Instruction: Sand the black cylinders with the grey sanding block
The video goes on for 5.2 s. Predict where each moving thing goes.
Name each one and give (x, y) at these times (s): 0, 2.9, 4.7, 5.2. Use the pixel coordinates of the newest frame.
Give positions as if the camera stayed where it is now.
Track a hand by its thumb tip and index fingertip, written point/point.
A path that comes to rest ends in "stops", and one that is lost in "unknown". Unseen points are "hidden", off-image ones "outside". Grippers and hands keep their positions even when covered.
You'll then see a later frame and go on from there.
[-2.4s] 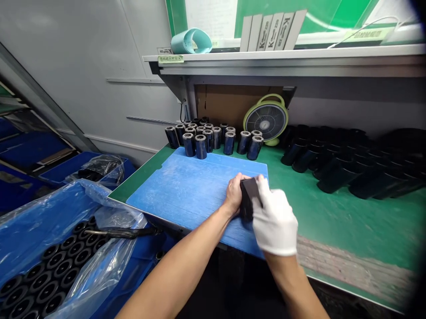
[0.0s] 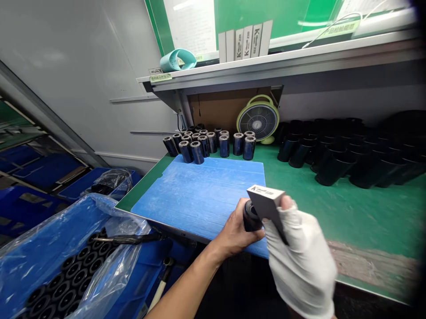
grey sanding block: (269, 211) hidden (258, 191) (231, 179)
black cylinder: (252, 215) (238, 202) (233, 197) (234, 200)
left hand: (269, 234)/(260, 208) (230, 181)/(247, 192) (214, 171)/(231, 183) (220, 173)/(230, 186)

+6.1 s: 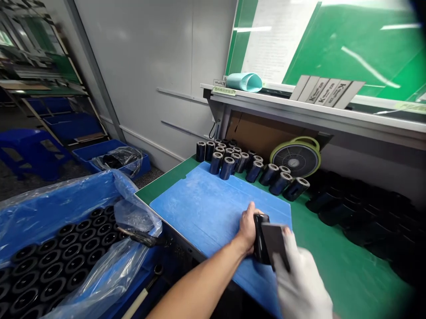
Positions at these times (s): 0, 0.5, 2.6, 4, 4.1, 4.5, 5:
grey sanding block: (275, 245) (266, 197) (315, 303) (289, 243) (288, 241) (290, 291) (345, 266)
black cylinder: (262, 238) (260, 231) (275, 259) (274, 254) (269, 254) (274, 259) (276, 258)
left hand: (252, 198)/(264, 215) (253, 198)/(262, 214) (279, 279)/(277, 250) (272, 274)/(270, 246) (271, 274)/(270, 246) (275, 275)/(275, 251) (276, 278)/(272, 252)
right hand: (277, 228)/(280, 203) (276, 226)/(284, 204) outside/(342, 287) unknown

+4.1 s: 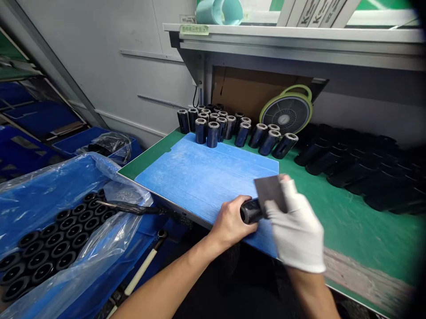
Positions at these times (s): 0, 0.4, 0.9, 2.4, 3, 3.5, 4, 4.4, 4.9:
grey sanding block: (270, 194) (270, 235) (322, 207) (314, 213) (285, 235) (281, 189) (282, 192) (282, 194) (280, 213)
black cylinder: (255, 210) (259, 213) (261, 212) (266, 210) (265, 217) (262, 208) (268, 213) (263, 212) (260, 212)
left hand: (257, 225)/(256, 203) (260, 225)/(260, 206) (260, 228)/(258, 208) (266, 226)/(260, 202) (264, 227)/(268, 206) stops
right hand: (280, 212)/(295, 185) (276, 225)/(284, 197) (313, 221)/(357, 201) (311, 215)/(334, 196) (288, 225)/(294, 199) (290, 221)/(301, 196) unknown

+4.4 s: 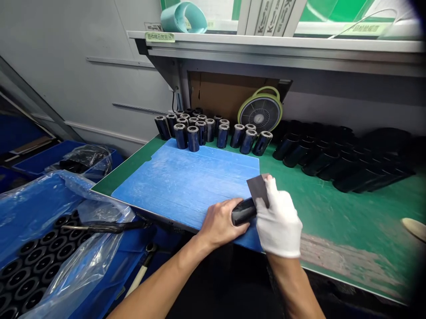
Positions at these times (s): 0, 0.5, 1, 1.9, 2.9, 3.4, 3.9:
grey sanding block: (258, 191) (259, 209) (269, 229) (276, 235) (272, 203) (277, 235) (273, 169)
black cylinder: (245, 211) (242, 211) (249, 215) (252, 220) (249, 214) (250, 220) (251, 214)
right hand: (268, 216)/(272, 193) (266, 213)/(270, 189) (271, 221)/(276, 196) (272, 216)/(277, 192) (278, 216)/(284, 194) (277, 215)/(280, 191) (280, 179)/(286, 159)

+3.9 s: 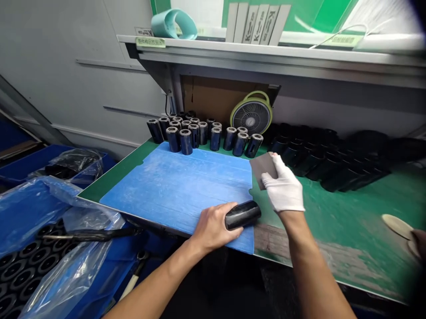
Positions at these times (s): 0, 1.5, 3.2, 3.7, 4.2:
grey sanding block: (264, 170) (271, 232) hidden (254, 224) (238, 188)
black cylinder: (243, 215) (239, 203) (234, 197) (237, 204) (231, 200)
left hand: (239, 230)/(242, 207) (236, 174)/(240, 182) (215, 167)/(228, 176) (225, 169)/(238, 182) (225, 170)/(240, 180)
right hand: (270, 180)/(276, 160) (273, 241)/(292, 219) unknown

